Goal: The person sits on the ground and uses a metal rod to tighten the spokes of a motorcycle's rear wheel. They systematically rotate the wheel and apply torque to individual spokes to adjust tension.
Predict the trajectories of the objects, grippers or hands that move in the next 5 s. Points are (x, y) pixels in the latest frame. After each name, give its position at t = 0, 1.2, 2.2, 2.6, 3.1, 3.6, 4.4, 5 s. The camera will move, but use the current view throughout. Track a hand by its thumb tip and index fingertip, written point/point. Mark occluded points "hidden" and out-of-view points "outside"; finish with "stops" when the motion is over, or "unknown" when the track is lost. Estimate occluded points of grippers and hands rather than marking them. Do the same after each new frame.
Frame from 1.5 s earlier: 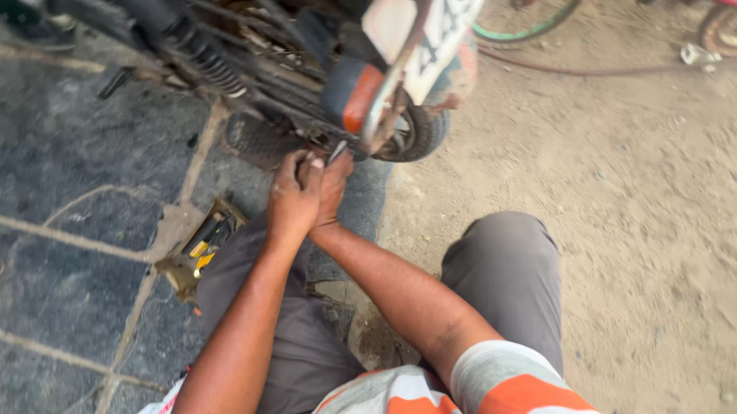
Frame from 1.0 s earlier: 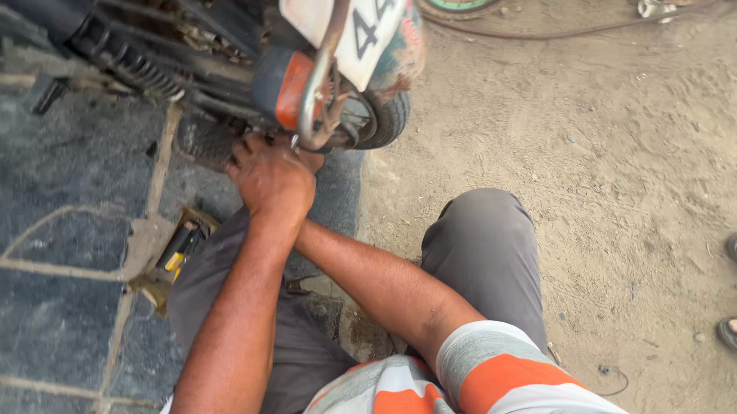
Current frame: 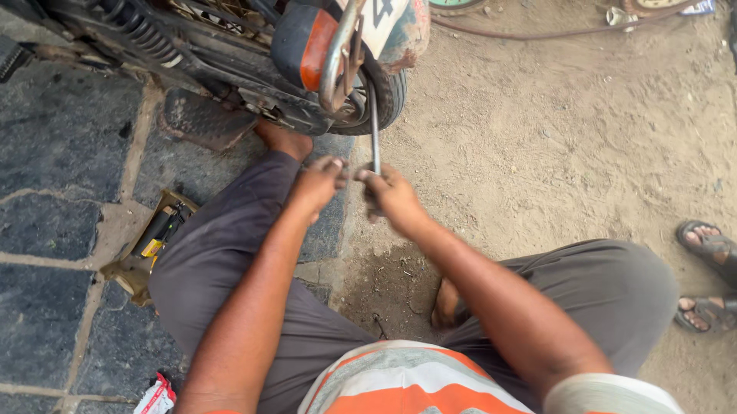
long steel rod with flat tip: (375, 147) (432, 221) (427, 190) (410, 186) (415, 205) (429, 207) (422, 217) (444, 219)
spoked motorcycle rear wheel: (355, 98) (343, 97) (353, 89) (362, 94) (354, 89) (364, 93) (371, 95) (341, 86)
left hand: (340, 161)/(348, 164) (364, 145)/(348, 105) (346, 64)/(346, 62) (342, 63)/(339, 58) (353, 72)/(348, 78) (361, 92)/(355, 89) (366, 116)/(354, 87) (196, 249)/(199, 254)
right hand: (363, 172)/(358, 178) (456, 228)/(451, 225) (452, 196)/(442, 192) (435, 190)/(427, 187) (440, 210)/(434, 205) (451, 215)/(450, 210) (442, 221)/(439, 215) (454, 224)/(454, 217)

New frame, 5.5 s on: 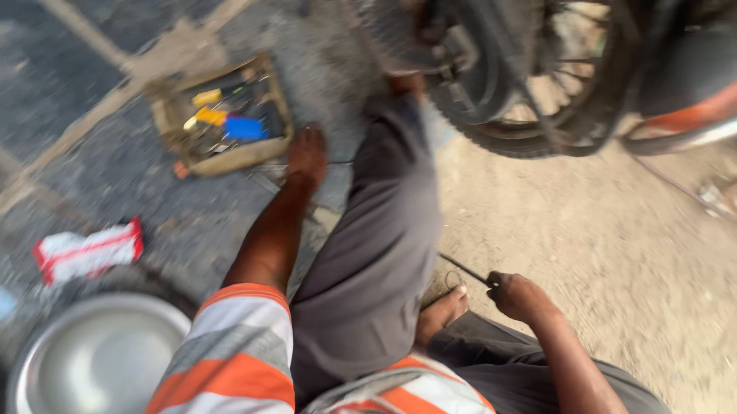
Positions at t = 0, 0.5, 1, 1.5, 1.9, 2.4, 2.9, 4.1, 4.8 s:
long steel rod with flat tip: (474, 275) (527, 238) (592, 159) (596, 134) (594, 134) (595, 127) (594, 123) (580, 110) (588, 112)
spoked motorcycle rear wheel: (547, 92) (547, 92) (547, 92) (536, 117) (537, 119) (532, 116) (531, 114) (511, 109) (517, 110)
small metal key tool: hidden hidden (465, 177) (448, 149) (460, 145) (450, 148) (442, 133) (471, 102) (475, 101)
left hand: (319, 145)/(318, 125) (329, 109)/(326, 111) (467, 178)/(477, 170) (457, 150)/(454, 145) (469, 150)/(472, 133) (462, 161)/(456, 154) (456, 130)/(455, 127) (483, 91)/(478, 79) (487, 90)/(483, 85)
right hand: (489, 290)/(489, 282) (525, 255)/(526, 254) (557, 175)/(561, 169) (554, 154)/(558, 142) (554, 158)/(559, 144) (550, 158)/(554, 143) (549, 157)/(552, 143) (546, 147)/(549, 136) (555, 144)/(558, 131)

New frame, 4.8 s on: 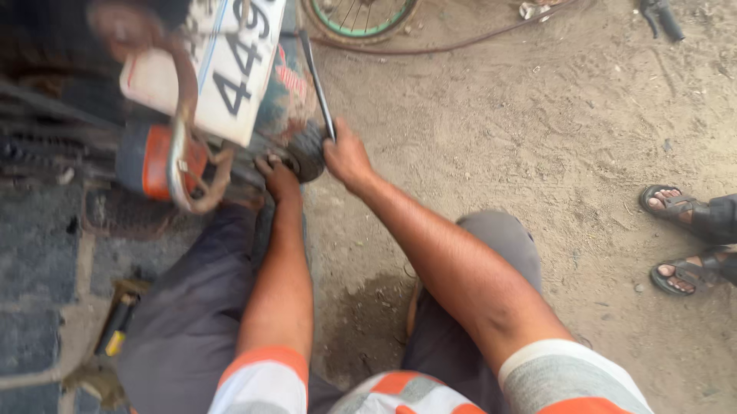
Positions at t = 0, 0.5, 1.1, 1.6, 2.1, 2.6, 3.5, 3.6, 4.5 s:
long steel rod with flat tip: (321, 101) (323, 117) (335, 117) (332, 105) (318, 108) (314, 93) (348, 72) (345, 86) (321, 76)
small metal key tool: (273, 159) (274, 159) hidden hidden (271, 152) (269, 155) (315, 245) (303, 246) (302, 250)
left hand: (268, 147)/(267, 144) (269, 149)/(263, 144) (277, 148)/(269, 144) (277, 144)/(266, 140) (267, 138)/(264, 125) (266, 141)/(259, 128) (312, 227)/(313, 232) (305, 235)/(310, 240) (310, 245)/(312, 246)
right hand: (329, 139)/(325, 127) (326, 132)/(324, 118) (335, 144)/(334, 136) (330, 130)/(324, 120) (314, 121)/(313, 89) (318, 128)/(312, 109) (332, 104)/(327, 81) (330, 115)/(324, 96) (300, 93)/(288, 59)

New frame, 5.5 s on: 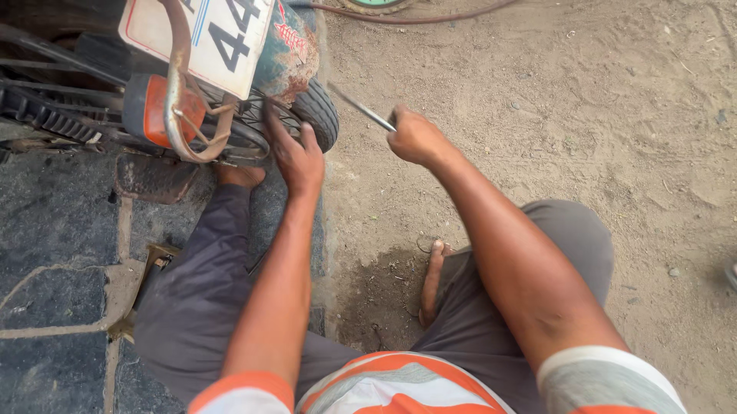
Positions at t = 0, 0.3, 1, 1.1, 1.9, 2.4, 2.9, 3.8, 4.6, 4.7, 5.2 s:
long steel rod with flat tip: (371, 115) (388, 142) (345, 141) (343, 138) (335, 129) (331, 140) (309, 146) (277, 161) (374, 189) (370, 188) (348, 162)
left hand: (307, 126)/(268, 103) (294, 136)/(265, 101) (262, 96)/(230, 86) (255, 87)/(240, 78) (260, 75)/(247, 67) (266, 73)/(244, 56) (275, 71)/(248, 55) (275, 87)/(253, 71) (332, 135)/(299, 104) (324, 139)/(299, 116) (290, 103)/(228, 90)
right hand: (397, 133)/(394, 128) (425, 154)/(418, 152) (371, 159)/(370, 152) (367, 157)/(366, 147) (371, 152)/(364, 136) (360, 165)/(357, 154) (322, 179)/(323, 157) (263, 187)/(265, 185) (386, 210)/(385, 212) (383, 211)/(383, 212) (363, 189)/(356, 187)

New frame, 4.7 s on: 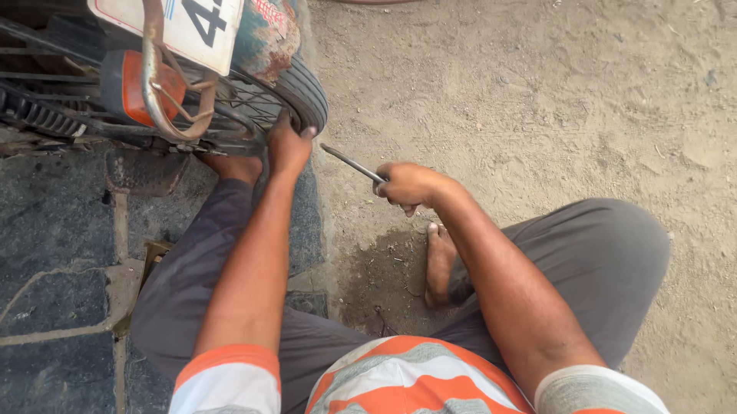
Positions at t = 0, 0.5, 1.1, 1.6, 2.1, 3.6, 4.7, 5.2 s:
long steel rod with flat tip: (363, 170) (338, 144) (340, 120) (332, 136) (339, 100) (334, 129) (378, 159) (331, 121)
left hand: (313, 124)/(287, 103) (276, 88)/(211, 79) (282, 87)/(261, 72) (282, 90)/(260, 88) (283, 88)/(264, 86) (272, 95)/(228, 82) (317, 110)/(298, 98) (321, 122)/(296, 109)
right hand: (377, 192)/(377, 194) (354, 170)/(348, 169) (362, 135)/(350, 122) (350, 157)/(342, 142) (364, 105)/(362, 94) (358, 148)/(351, 133) (398, 162)/(403, 163) (348, 136)/(345, 127)

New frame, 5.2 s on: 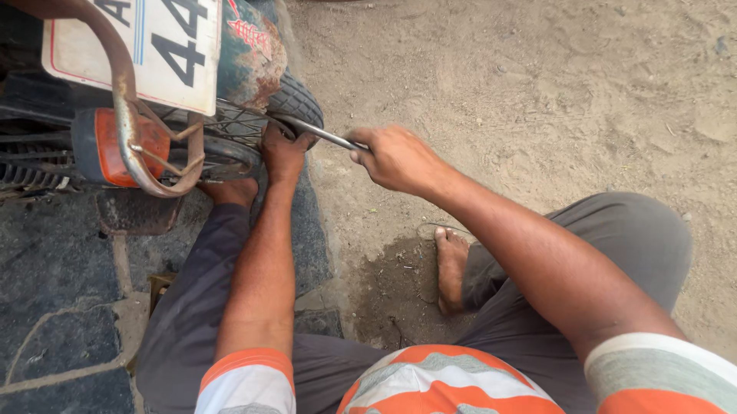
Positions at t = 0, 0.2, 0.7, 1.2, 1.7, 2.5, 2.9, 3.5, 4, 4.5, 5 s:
long steel rod with flat tip: (329, 137) (328, 126) (289, 164) (287, 166) (296, 165) (265, 175) (259, 192) (290, 171) (299, 158) (286, 177) (276, 180)
short dark steel lever: hidden hidden hidden hidden hidden hidden hidden hidden (297, 298) (351, 275) (347, 241)
left hand: (317, 134)/(289, 123) (322, 132)/(291, 119) (324, 130)/(282, 115) (290, 176)/(293, 158) (209, 110)/(201, 101) (218, 118)/(203, 103) (226, 158)/(203, 131) (282, 315)/(280, 307) (290, 314)/(289, 310) (279, 281)/(279, 275) (266, 191)/(240, 180)
right hand: (349, 152)/(344, 142) (350, 138)/(349, 131) (291, 194)/(289, 191) (286, 203)/(287, 200) (298, 195)/(302, 201) (240, 192)/(257, 180) (240, 198)/(250, 185) (275, 180)/(279, 195) (284, 170)/(290, 176) (272, 187)/(277, 201) (270, 190)/(247, 205)

